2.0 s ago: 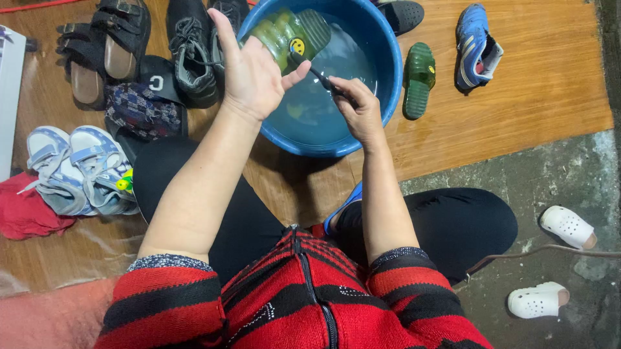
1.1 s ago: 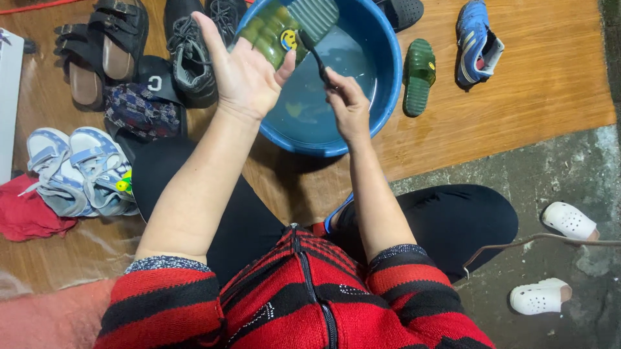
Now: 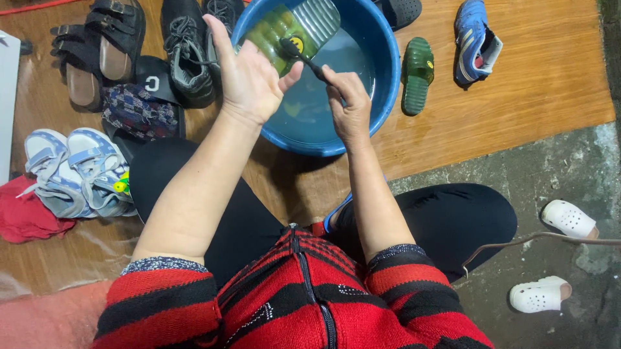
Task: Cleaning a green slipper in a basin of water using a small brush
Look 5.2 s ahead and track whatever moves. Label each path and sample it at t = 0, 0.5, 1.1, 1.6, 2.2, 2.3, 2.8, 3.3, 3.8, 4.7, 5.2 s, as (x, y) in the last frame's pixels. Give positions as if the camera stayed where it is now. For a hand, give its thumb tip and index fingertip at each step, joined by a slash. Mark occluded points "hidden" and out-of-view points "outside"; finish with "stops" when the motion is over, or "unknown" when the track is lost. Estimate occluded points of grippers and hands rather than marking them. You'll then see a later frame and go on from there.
green slipper with smiley face: (291, 34) (285, 31) (281, 26) (288, 25) (291, 20) (288, 19) (298, 28) (288, 20) (284, 21) (299, 24) (313, 32)
small black toothbrush: (313, 67) (326, 63) (325, 67) (327, 66) (301, 89) (320, 84) (321, 75) (300, 90) (289, 103) (313, 83) (349, 71)
left hand: (207, 23)/(277, 10) (201, 22)/(273, 12) (199, 16)/(275, 6) (198, 19)/(275, 11) (181, 22)/(265, 1) (182, 23)/(267, 2) (192, 25)/(277, 14) (243, 24)/(266, 19) (238, 24)/(265, 16) (252, 29)/(267, 28) (263, 34)/(273, 36)
right hand: (331, 85)/(323, 70) (344, 90)/(335, 71) (338, 90)/(333, 72) (338, 89)/(335, 72) (308, 102)/(305, 88) (318, 93)/(318, 80) (315, 92)/(318, 80) (295, 103)/(295, 90) (281, 119)/(286, 108) (306, 102)/(310, 83) (340, 84)/(351, 59)

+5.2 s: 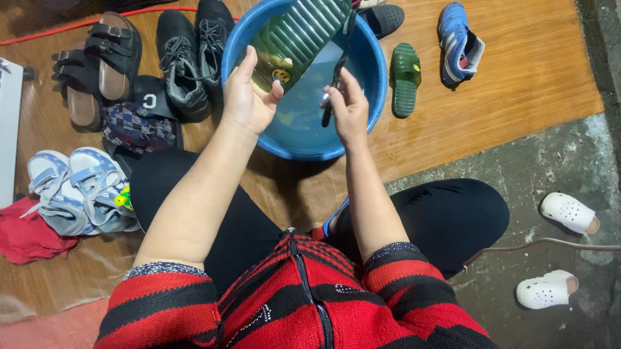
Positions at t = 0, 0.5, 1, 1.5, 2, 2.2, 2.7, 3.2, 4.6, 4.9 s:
green slipper with smiley face: (299, 41) (287, 59) (279, 95) (240, 68) (268, 72) (266, 73) (268, 68) (268, 64) (268, 76) (265, 70)
small black toothbrush: (337, 76) (355, 51) (337, 103) (316, 75) (313, 89) (327, 84) (328, 86) (301, 89) (333, 80) (310, 87)
left hand: (252, 45)/(261, 47) (292, 68)/(295, 65) (292, 125)/(288, 121) (254, 56)/(260, 78) (244, 49)/(250, 57) (243, 48)/(248, 57) (236, 47)/(245, 56) (236, 45)/(242, 55) (243, 51)/(249, 63) (237, 50)/(244, 57)
right hand: (329, 88)/(338, 65) (355, 91)/(348, 68) (337, 115)/(339, 101) (322, 97)/(321, 79) (322, 106)/(314, 91) (333, 100)/(330, 85) (333, 100)/(332, 87) (315, 106)/(309, 93) (338, 96)/(338, 84) (317, 105)/(313, 92)

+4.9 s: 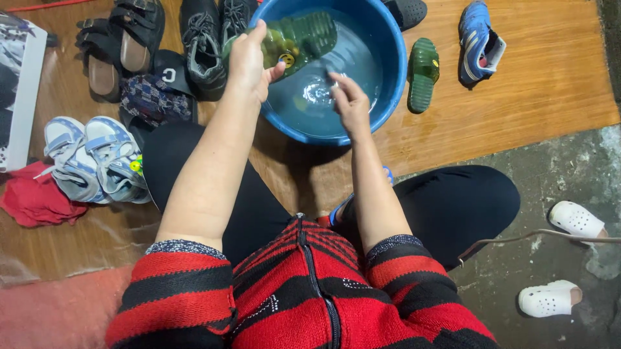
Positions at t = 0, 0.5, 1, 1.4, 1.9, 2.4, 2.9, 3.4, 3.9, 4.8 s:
green slipper with smiley face: (287, 45) (289, 46) (285, 48) (287, 50) (297, 59) (312, 72) (340, 62) (343, 60) (341, 61) (333, 66)
small black toothbrush: (328, 70) (325, 115) (325, 64) (349, 64) (296, 42) (317, 72) (305, 49) (312, 60) (306, 50) (303, 56)
left hand: (261, 20)/(267, 31) (265, 19)/(269, 32) (270, 18)/(275, 30) (273, 15)/(280, 32) (322, 57)/(312, 56) (328, 80)/(325, 73) (290, 73)/(298, 63) (292, 66)/(298, 71) (283, 60)/(291, 57) (289, 58)/(289, 60)
right hand: (333, 88)/(331, 74) (336, 124)/(321, 114) (337, 91)/(330, 70) (354, 85)/(353, 66) (308, 84)/(311, 76) (353, 63)/(328, 73) (376, 64)/(348, 56) (376, 62)/(352, 49) (373, 64)/(350, 53) (364, 65)/(342, 56)

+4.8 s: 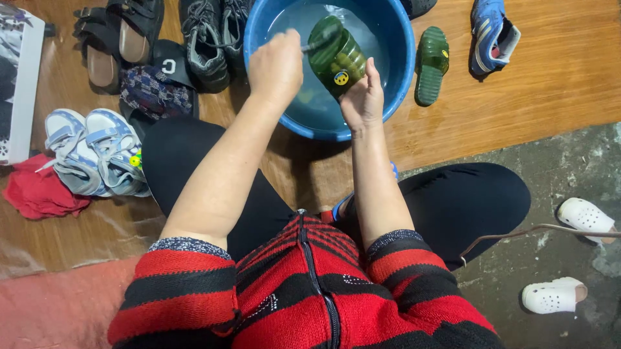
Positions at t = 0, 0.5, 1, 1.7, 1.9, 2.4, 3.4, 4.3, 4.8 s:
green slipper with smiley face: (338, 58) (341, 58) (336, 60) (334, 61) (333, 60) (337, 59) (350, 63) (349, 64) (357, 59)
small black toothbrush: (307, 47) (309, 67) (306, 47) (309, 65) (302, 47) (309, 53) (316, 55) (331, 69) (324, 58)
left hand: (292, 50)/(292, 52) (284, 68)/(292, 69) (294, 47)/(291, 50) (288, 67)/(295, 67) (290, 49)/(285, 53) (300, 56)/(287, 56) (307, 61)/(293, 59) (319, 71)/(307, 69) (310, 63)/(296, 60)
right hand: (371, 58)/(348, 48) (374, 59)/(353, 47) (368, 59)/(346, 48) (365, 59)/(344, 48) (363, 60)/(349, 50) (362, 59)/(354, 47) (327, 75)/(330, 60) (324, 77)/(325, 68) (329, 73)/(329, 67)

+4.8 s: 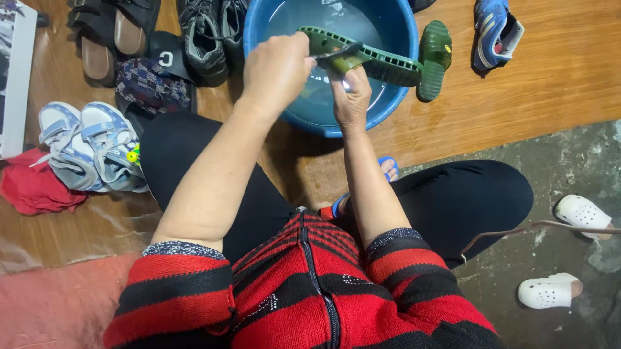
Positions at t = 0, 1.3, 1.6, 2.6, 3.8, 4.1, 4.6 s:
green slipper with smiley face: (359, 56) (360, 54) (356, 55) (362, 54) (365, 55) (354, 67) (333, 69)
small black toothbrush: (326, 55) (294, 45) (306, 49) (304, 43) (288, 38) (279, 21) outside
left hand: (311, 60)/(298, 57) (280, 46)/(268, 56) (294, 52)/(282, 61) (290, 47)/(278, 57) (272, 40)/(256, 61) (256, 38)/(258, 29) (265, 16)/(271, 11)
right hand: (331, 71)/(330, 64) (334, 71)/(331, 59) (329, 73)/(327, 62) (338, 68)/(339, 55) (340, 70)/(343, 55) (356, 68)/(363, 60) (361, 64)/(353, 63)

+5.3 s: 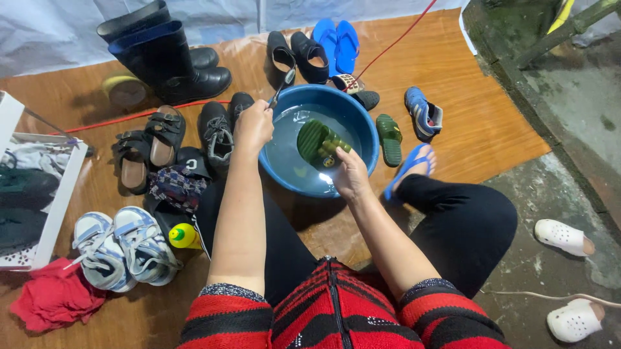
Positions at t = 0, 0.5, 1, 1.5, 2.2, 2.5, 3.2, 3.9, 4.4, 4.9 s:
green slipper with smiley face: (320, 144) (320, 150) (312, 159) (319, 162) (319, 157) (319, 157) (327, 135) (332, 129) (327, 137) (324, 134)
small black toothbrush: (278, 92) (281, 110) (290, 131) (294, 138) (293, 138) (294, 135) (308, 145) (326, 148) (315, 138) (329, 155)
left hand: (269, 108)/(272, 110) (278, 122)/(274, 119) (285, 144)/(281, 142) (289, 151)/(284, 149) (287, 149)/(282, 145) (286, 144)/(285, 145) (303, 155)/(301, 156) (319, 161)/(316, 154) (308, 150)/(304, 154) (323, 161)/(319, 161)
right hand: (334, 145)/(335, 139) (333, 147)/(332, 142) (325, 151)/(326, 154) (320, 157)/(321, 153) (312, 158)/(314, 156) (315, 156)/(316, 151) (373, 130)/(349, 141) (378, 132)/(343, 125) (364, 138)/(331, 127) (363, 131)/(336, 141)

